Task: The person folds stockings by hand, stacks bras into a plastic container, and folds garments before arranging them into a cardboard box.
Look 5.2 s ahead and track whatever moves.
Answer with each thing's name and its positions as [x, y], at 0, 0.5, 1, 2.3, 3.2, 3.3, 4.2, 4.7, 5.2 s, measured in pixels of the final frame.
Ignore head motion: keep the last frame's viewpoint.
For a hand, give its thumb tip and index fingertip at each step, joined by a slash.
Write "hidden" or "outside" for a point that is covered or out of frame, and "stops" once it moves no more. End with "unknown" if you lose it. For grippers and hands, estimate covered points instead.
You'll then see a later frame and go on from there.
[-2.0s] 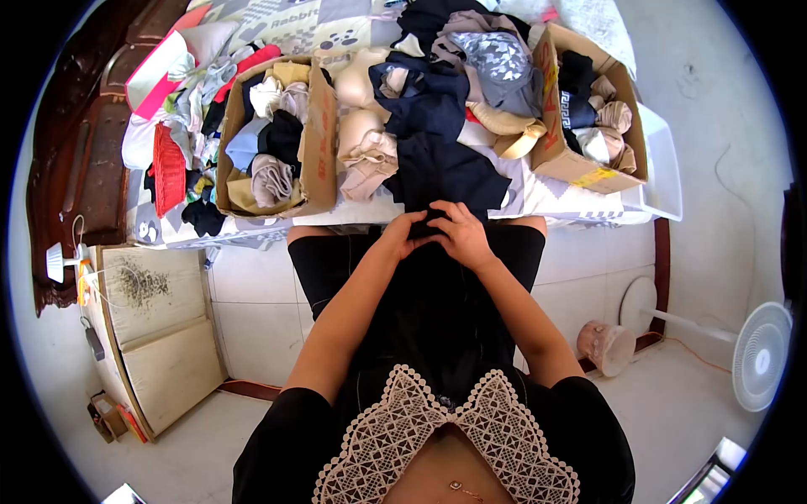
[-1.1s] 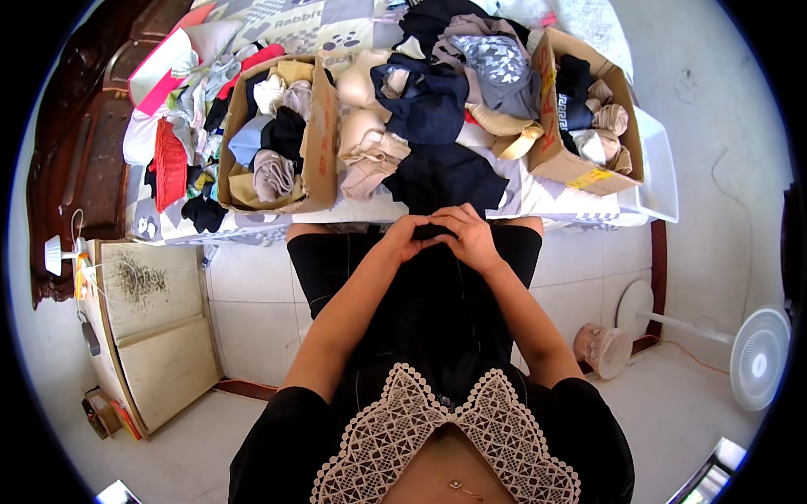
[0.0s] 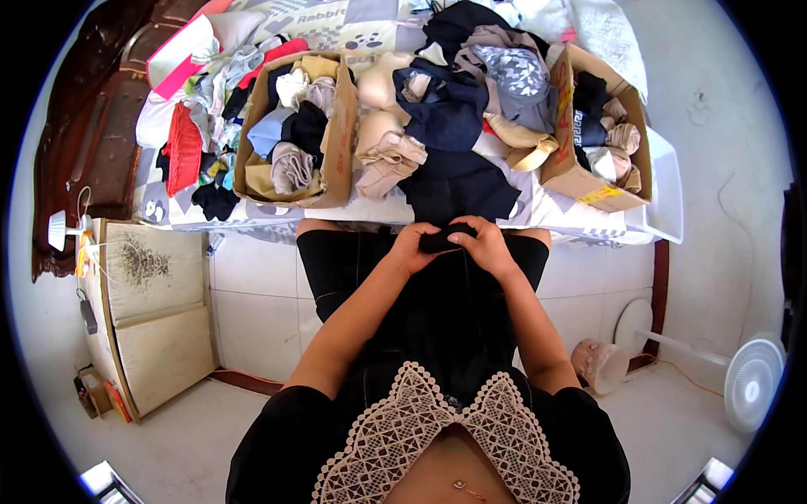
black stockings: [443, 239] [447, 216] [451, 215] [444, 191] [437, 193] [438, 193] [421, 199] [430, 210] [430, 213]
left hand: [435, 227]/[449, 222] [443, 233]/[446, 209] [449, 235]/[451, 203] [438, 197]/[426, 174] [431, 189]/[423, 167] [432, 187]/[426, 166] [414, 190]/[406, 182] [423, 198]/[411, 193] [416, 214]/[433, 199]
right hand: [451, 241]/[455, 227] [450, 224]/[465, 198] [465, 194]/[466, 193] [450, 208]/[456, 195] [445, 193]/[449, 186] [448, 191]/[449, 185] [445, 181]/[432, 182] [430, 189]/[439, 189] [433, 172]/[426, 191]

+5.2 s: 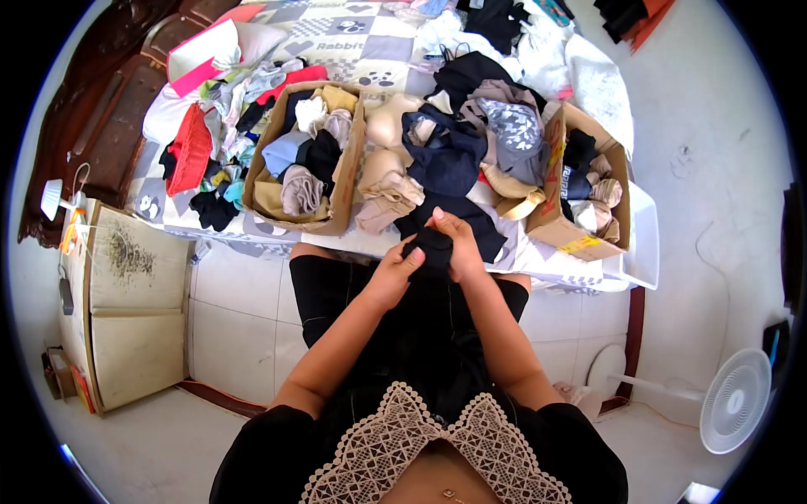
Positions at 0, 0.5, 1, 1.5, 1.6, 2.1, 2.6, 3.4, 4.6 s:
black stockings: [431, 249] [405, 232] [419, 237] [420, 240] [405, 226] [269, 181] [268, 195] stops
beige sheer pantyhose: [388, 202] [388, 202] [388, 202] [388, 202] [388, 202] [388, 202] [388, 202] [459, 220] [434, 210]
left hand: [420, 249]/[434, 237] [394, 219]/[409, 217] [402, 227]/[419, 232] [396, 226]/[415, 226] [382, 216]/[397, 212] [269, 181]/[259, 175] [381, 225]/[383, 218] [442, 200]/[450, 186] [393, 185]/[418, 166]
right hand: [437, 213]/[428, 230] [422, 239]/[415, 234] [426, 252]/[427, 244] [424, 256]/[431, 239] [420, 263]/[422, 245] [421, 265]/[419, 254] [417, 267]/[413, 261] [499, 221]/[469, 193] [477, 215]/[476, 196]

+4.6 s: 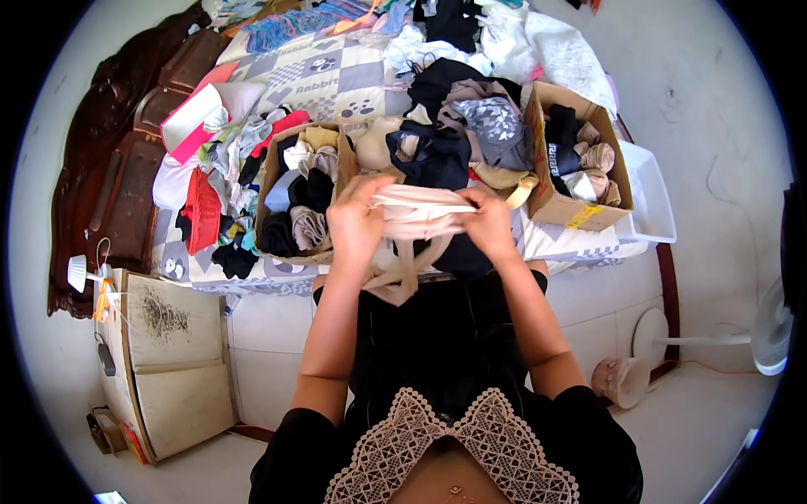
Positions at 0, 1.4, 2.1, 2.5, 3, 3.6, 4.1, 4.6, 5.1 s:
beige sheer pantyhose: [420, 217] [409, 139] [402, 130] [395, 134] [389, 158] [417, 176] [410, 197] [394, 172] [407, 173]
left hand: [373, 202]/[389, 181] [374, 87]/[382, 80] [329, 99]/[353, 72] [325, 99]/[345, 68] [315, 142]/[366, 131] [324, 161]/[304, 170] [347, 147]/[336, 158] [393, 115]/[385, 128] [411, 134]/[397, 92]
right hand: [462, 211]/[457, 194] [448, 115]/[463, 119] [507, 94]/[491, 90] [511, 96]/[471, 72] [526, 123]/[522, 125] [535, 116]/[556, 109] [489, 118]/[489, 107] [409, 126]/[405, 117] [410, 136]/[413, 111]

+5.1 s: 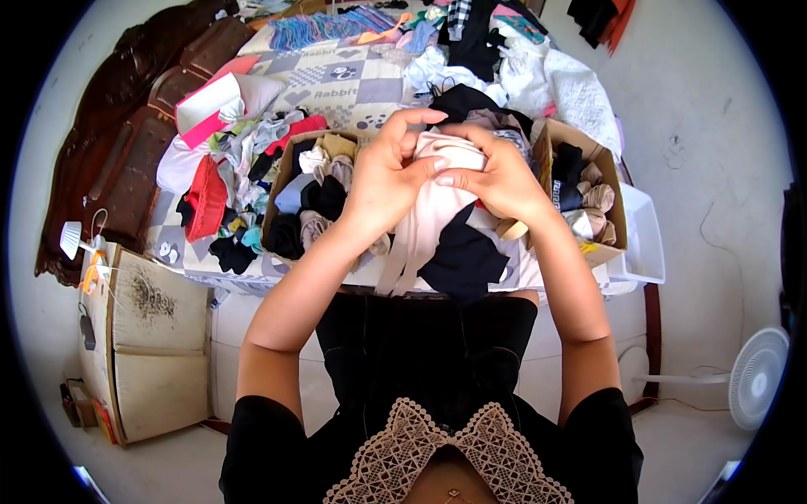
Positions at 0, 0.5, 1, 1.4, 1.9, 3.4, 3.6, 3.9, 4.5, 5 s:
beige sheer pantyhose: [435, 195] [516, 145] [531, 141] [534, 140] [539, 143] [468, 197] [474, 207] [467, 218] [478, 244] [480, 243]
left hand: [446, 160]/[439, 118] [463, 230]/[458, 209] [493, 208]/[477, 179] [501, 218]/[490, 198] [499, 204]/[477, 172] [337, 356]/[337, 355] [351, 346]/[356, 355] [375, 338]/[374, 355] [459, 254]/[466, 243] [451, 318]/[466, 287]
right hand: [444, 161]/[449, 137] [605, 16]/[597, 11] [582, 24]/[573, 16] [585, 45]/[576, 40] [595, 55]/[583, 51] [553, 64]/[569, 65] [518, 113]/[533, 102] [417, 272]/[413, 256] [450, 309]/[441, 317] [457, 310]/[458, 317]

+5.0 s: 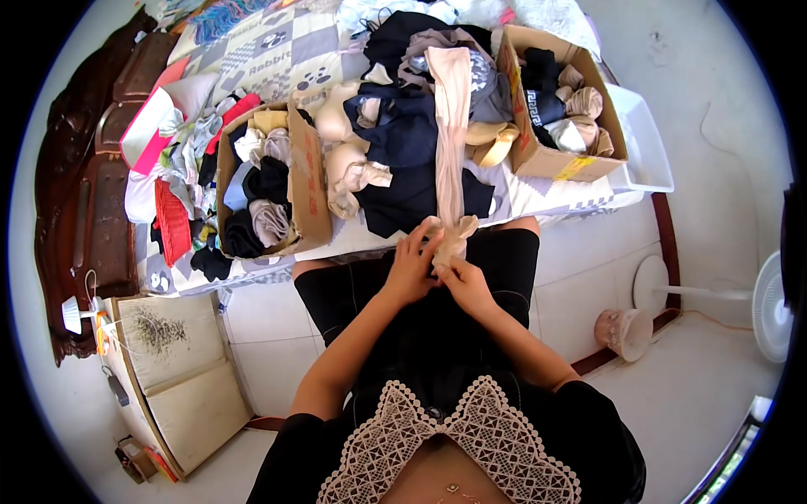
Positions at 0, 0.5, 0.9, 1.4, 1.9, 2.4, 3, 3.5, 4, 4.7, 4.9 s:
beige sheer pantyhose: [449, 183] [445, 186] [439, 179] [433, 171] [440, 175] [451, 181] [434, 202] [436, 203] [435, 233] [422, 253] [434, 248]
left hand: [437, 273]/[444, 237] [430, 249]/[440, 252] [394, 243]/[414, 241] [426, 220]/[426, 221] [437, 230]/[440, 237] [433, 238]/[420, 215] [429, 223]/[445, 216] [437, 233]/[446, 233] [432, 232]/[433, 212] [406, 232]/[420, 219] [420, 239]/[428, 237]
right hand: [439, 267]/[442, 273] [481, 203]/[479, 208] [442, 212]/[434, 216] [423, 251]/[423, 241] [445, 231]/[424, 238] [445, 221]/[440, 220] [432, 254]/[437, 238] [440, 251]/[442, 240] [445, 237]/[432, 220] [442, 225]/[416, 234] [442, 223]/[426, 230]

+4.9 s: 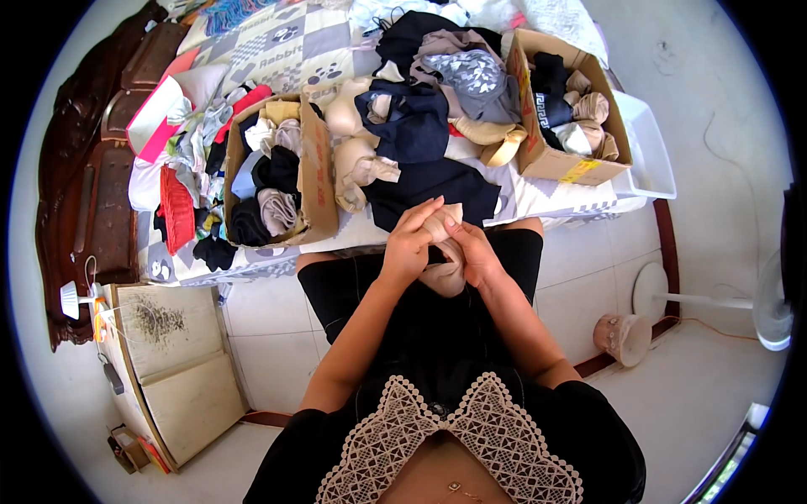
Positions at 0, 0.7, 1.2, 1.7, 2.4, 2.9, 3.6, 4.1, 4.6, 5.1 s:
beige sheer pantyhose: [443, 242] [427, 228] [454, 228] [429, 219] [438, 234] [442, 246] [436, 248] [413, 231] [421, 225] [404, 216]
left hand: [429, 232]/[437, 231] [428, 225]/[420, 210] [426, 232]/[438, 214] [431, 234]/[432, 220] [433, 251]/[427, 218] [425, 256]/[442, 246] [420, 255]/[441, 243] [408, 224]/[419, 218] [409, 225]/[417, 216] [402, 220]/[395, 207]
right hand: [451, 217]/[435, 224] [434, 222]/[429, 222] [456, 203]/[447, 212] [478, 193]/[454, 201] [440, 209]/[442, 214] [443, 213]/[431, 216] [465, 212]/[466, 221] [431, 251]/[424, 252] [443, 217]/[438, 196] [413, 242]/[417, 231]

